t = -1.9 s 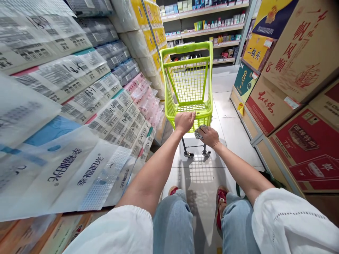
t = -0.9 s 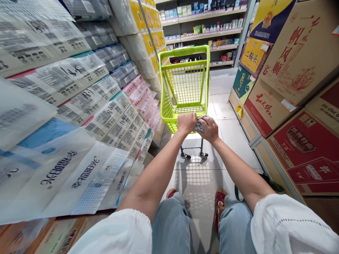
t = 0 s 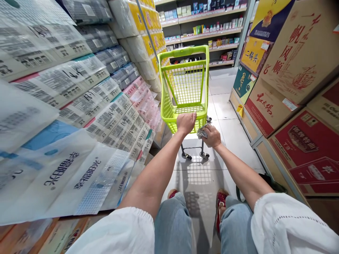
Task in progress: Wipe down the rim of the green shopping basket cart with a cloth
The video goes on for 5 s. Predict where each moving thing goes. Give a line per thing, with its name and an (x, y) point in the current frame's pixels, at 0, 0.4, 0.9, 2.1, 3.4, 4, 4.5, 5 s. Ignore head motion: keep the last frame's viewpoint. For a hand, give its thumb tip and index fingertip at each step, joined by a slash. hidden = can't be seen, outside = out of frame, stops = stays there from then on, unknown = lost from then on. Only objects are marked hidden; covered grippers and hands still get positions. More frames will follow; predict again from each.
lime green shopping cart: (185, 93) (184, 93) (184, 95) (205, 95) (201, 99) stops
grey and white striped cloth: (202, 133) (200, 117) (205, 117) (197, 117) (189, 124) (188, 125) (189, 126) (183, 115)
left hand: (197, 112)/(194, 120) (196, 116)/(195, 120) (196, 117)/(195, 124) (189, 116)/(189, 120) (187, 112)/(184, 121) (188, 111)/(185, 119) (188, 111)/(184, 119) (182, 113)/(179, 120)
right hand: (202, 134)/(202, 128) (199, 118)/(197, 111) (201, 115)/(204, 115) (197, 116)/(195, 111) (187, 130)/(186, 124) (189, 128)/(187, 124) (189, 129)/(187, 123) (182, 119)/(182, 108)

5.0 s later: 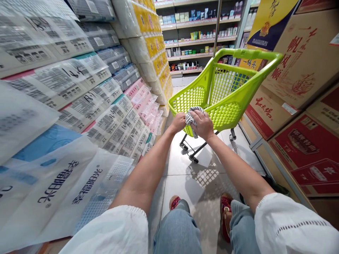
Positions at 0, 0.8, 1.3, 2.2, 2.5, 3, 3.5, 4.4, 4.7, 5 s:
lime green shopping cart: (211, 100) (208, 104) (208, 104) (215, 107) (214, 109) (213, 109) (214, 108) stops
grey and white striped cloth: (193, 118) (193, 117) (198, 118) (188, 122) (185, 131) (186, 124) (186, 131) (195, 117) (192, 127) (192, 119)
left hand: (190, 116)/(187, 123) (181, 117)/(178, 125) (187, 116)/(186, 124) (183, 117)/(183, 122) (184, 116)/(183, 123) (183, 116)/(183, 122) (184, 115)/(183, 122) (191, 110)/(189, 117) stops
right hand: (191, 121)/(191, 111) (191, 120)/(191, 111) (198, 115)/(201, 110) (190, 127)/(189, 117) (187, 134)/(183, 131) (187, 127)/(183, 123) (186, 134)/(182, 132) (195, 124)/(191, 119) (193, 131)/(189, 129) (193, 125)/(189, 122)

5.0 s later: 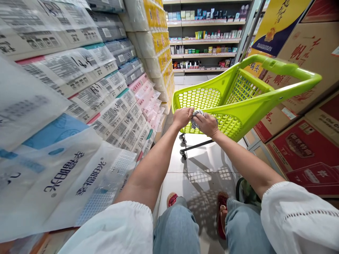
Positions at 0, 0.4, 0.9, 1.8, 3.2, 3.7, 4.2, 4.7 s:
grey and white striped cloth: (197, 118) (196, 128) (198, 120) (204, 124) (215, 111) (205, 115) (205, 116) (222, 111)
left hand: (196, 108)/(192, 114) (196, 109)/(192, 115) (196, 109)/(193, 115) (205, 107)/(201, 112) (206, 109)/(203, 114) (203, 114)/(203, 115) (205, 113)/(203, 115) (202, 109)/(198, 115)
right hand: (198, 124)/(193, 120) (196, 132)/(192, 130) (199, 123)/(195, 119) (205, 128)/(201, 124) (216, 114)/(215, 104) (205, 115)/(206, 105) (207, 114)/(209, 105) (223, 111)/(225, 102)

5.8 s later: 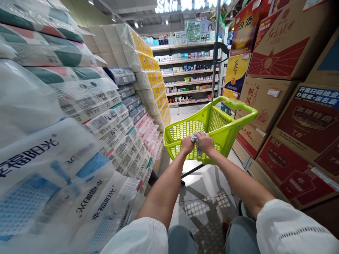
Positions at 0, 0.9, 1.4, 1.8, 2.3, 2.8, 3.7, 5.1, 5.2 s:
grey and white striped cloth: (196, 140) (208, 135) (205, 136) (209, 133) (218, 129) (214, 130) (213, 138) (216, 138) (216, 135)
left hand: (194, 139)/(195, 141) (192, 136)/(192, 140) (203, 133)/(203, 135) (205, 133)/(204, 136) (204, 131)/(203, 136) (203, 131)/(202, 136) (201, 133)/(200, 138) (209, 129)/(207, 133) (209, 129)/(207, 133)
right hand: (196, 140)/(196, 134) (207, 134)/(207, 128) (206, 135)/(205, 128) (210, 133)/(210, 127) (219, 130)/(219, 122) (215, 133)/(213, 125) (214, 140)/(214, 133) (216, 140)/(217, 134) (216, 136)/(218, 130)

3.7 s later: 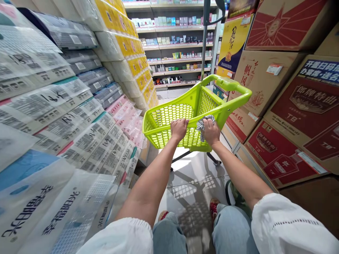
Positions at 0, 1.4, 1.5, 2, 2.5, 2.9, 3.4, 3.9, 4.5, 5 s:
lime green shopping cart: (188, 119) (190, 115) (191, 115) (190, 116) (190, 116) (190, 115) (191, 115) (192, 115) (193, 114) (194, 113)
grey and white striped cloth: (203, 126) (206, 125) (206, 122) (198, 134) (188, 132) (189, 136) (189, 137) (193, 126) (205, 130) (202, 135)
left hand: (189, 120)/(187, 125) (198, 115)/(196, 119) (198, 115)/(196, 119) (192, 121)/(190, 115) (185, 121)/(184, 121) (186, 121)/(184, 120) (187, 121)/(184, 118) (189, 122)/(185, 118) (195, 136)/(196, 131) (195, 132)/(196, 126)
right hand: (203, 127)/(204, 119) (205, 127)/(208, 120) (206, 123)/(209, 116) (198, 137)/(197, 129) (189, 134)/(186, 130) (190, 138)/(187, 135) (190, 140)/(187, 137) (193, 130)/(191, 125) (205, 134)/(203, 127) (203, 138)/(200, 134)

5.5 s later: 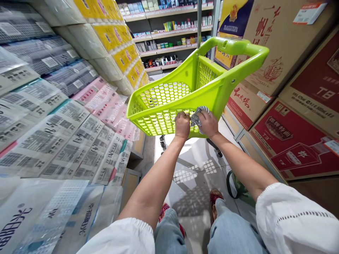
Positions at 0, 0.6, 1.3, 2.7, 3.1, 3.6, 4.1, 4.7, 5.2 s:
lime green shopping cart: (186, 95) (181, 100) (183, 101) (185, 101) (185, 100) (181, 101) (182, 102) (180, 101) (175, 98)
grey and white striped cloth: (198, 116) (205, 105) (225, 88) (217, 107) (215, 98) (219, 102) (232, 80) (231, 84) (271, 72)
left hand: (189, 117)/(190, 116) (195, 111)/(194, 112) (206, 89)/(203, 97) (218, 78)/(213, 92) (214, 80)/(211, 92) (209, 81)/(207, 94) (226, 81)/(228, 84) (225, 82)/(223, 86) (213, 77)/(212, 89)
right hand: (199, 121)/(196, 114) (203, 111)/(204, 99) (221, 97)/(224, 82) (215, 112)/(216, 101) (215, 105)/(216, 91) (217, 109)/(219, 95) (233, 84)/(235, 65) (237, 84)/(239, 67) (269, 57)/(258, 57)

